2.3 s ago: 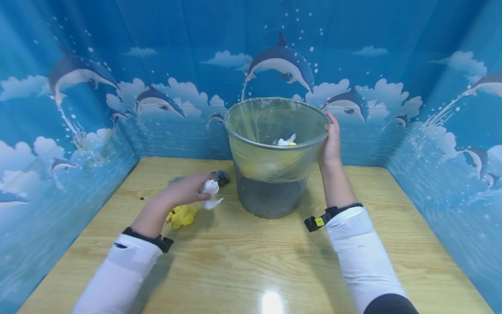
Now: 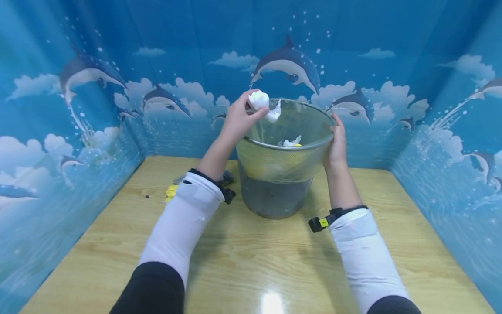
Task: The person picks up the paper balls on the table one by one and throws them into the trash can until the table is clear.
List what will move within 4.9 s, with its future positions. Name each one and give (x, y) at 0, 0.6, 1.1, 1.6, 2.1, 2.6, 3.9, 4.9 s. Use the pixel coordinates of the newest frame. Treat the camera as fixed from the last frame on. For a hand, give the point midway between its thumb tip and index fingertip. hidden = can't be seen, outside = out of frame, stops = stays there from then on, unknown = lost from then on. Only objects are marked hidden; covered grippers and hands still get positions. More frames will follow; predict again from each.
crumpled white paper ball: (261, 102) (271, 106) hidden hidden hidden hidden hidden hidden
left hand: (262, 98) (268, 93) (268, 91) (261, 94) (242, 104) unknown

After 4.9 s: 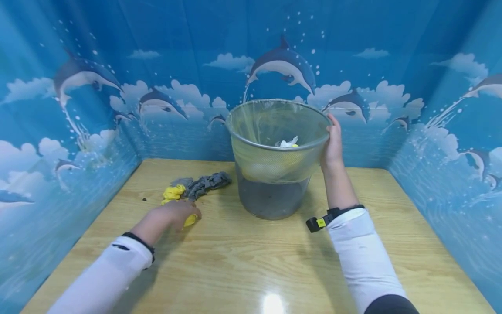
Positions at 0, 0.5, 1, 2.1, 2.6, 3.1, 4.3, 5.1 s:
crumpled yellow paper ball: (190, 220) (190, 218) (192, 218) (198, 186) (198, 161) (202, 140) (234, 103) (261, 101)
left hand: (185, 223) (184, 222) (189, 222) (199, 185) (201, 160) (206, 136) (239, 97) (265, 95)

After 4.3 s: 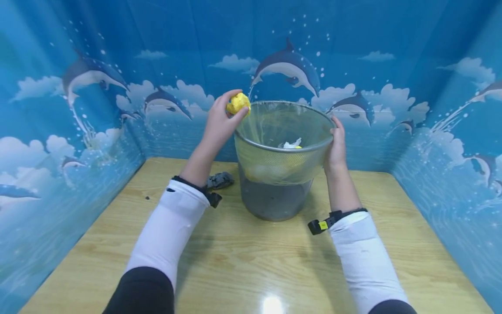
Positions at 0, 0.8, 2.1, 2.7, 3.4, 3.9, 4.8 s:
crumpled yellow paper ball: (238, 104) (266, 102) hidden hidden hidden hidden hidden
left hand: (243, 98) (270, 96) (265, 98) (250, 112) (220, 141) (202, 167) (180, 209)

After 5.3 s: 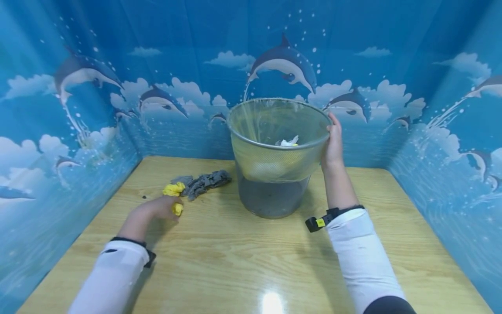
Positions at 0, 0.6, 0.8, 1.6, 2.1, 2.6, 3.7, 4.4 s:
crumpled yellow paper ball: (177, 208) (177, 210) (178, 208) (181, 191) (185, 171) (193, 149) (236, 105) (264, 104)
left hand: (179, 213) (178, 214) (178, 212) (183, 190) (188, 170) (196, 147) (241, 101) (269, 101)

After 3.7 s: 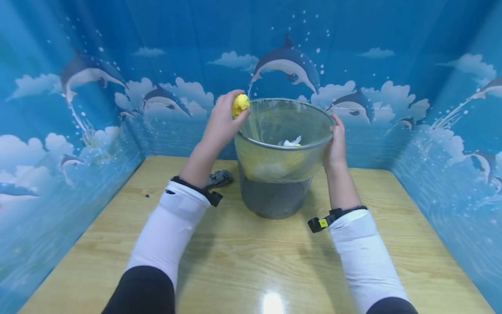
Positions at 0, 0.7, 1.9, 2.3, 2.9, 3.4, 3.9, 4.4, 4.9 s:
crumpled yellow paper ball: (241, 105) (268, 104) hidden hidden hidden hidden hidden hidden hidden
left hand: (245, 101) (273, 102) unknown

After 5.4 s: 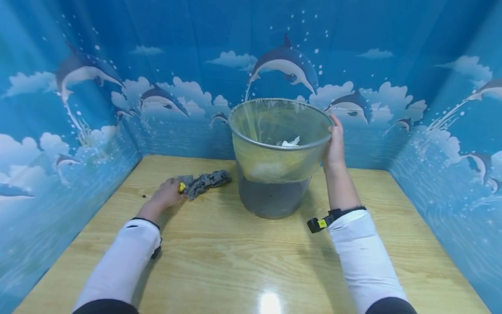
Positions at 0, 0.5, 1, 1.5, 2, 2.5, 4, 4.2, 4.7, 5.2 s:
crumpled yellow paper ball: (181, 188) (179, 189) (177, 191) (173, 184) (175, 172) (184, 153) (240, 97) (252, 97) (269, 101) hidden
left hand: (182, 187) (175, 192) (174, 193) (171, 185) (173, 171) (185, 151) (246, 94) (257, 95) (275, 98) (280, 93)

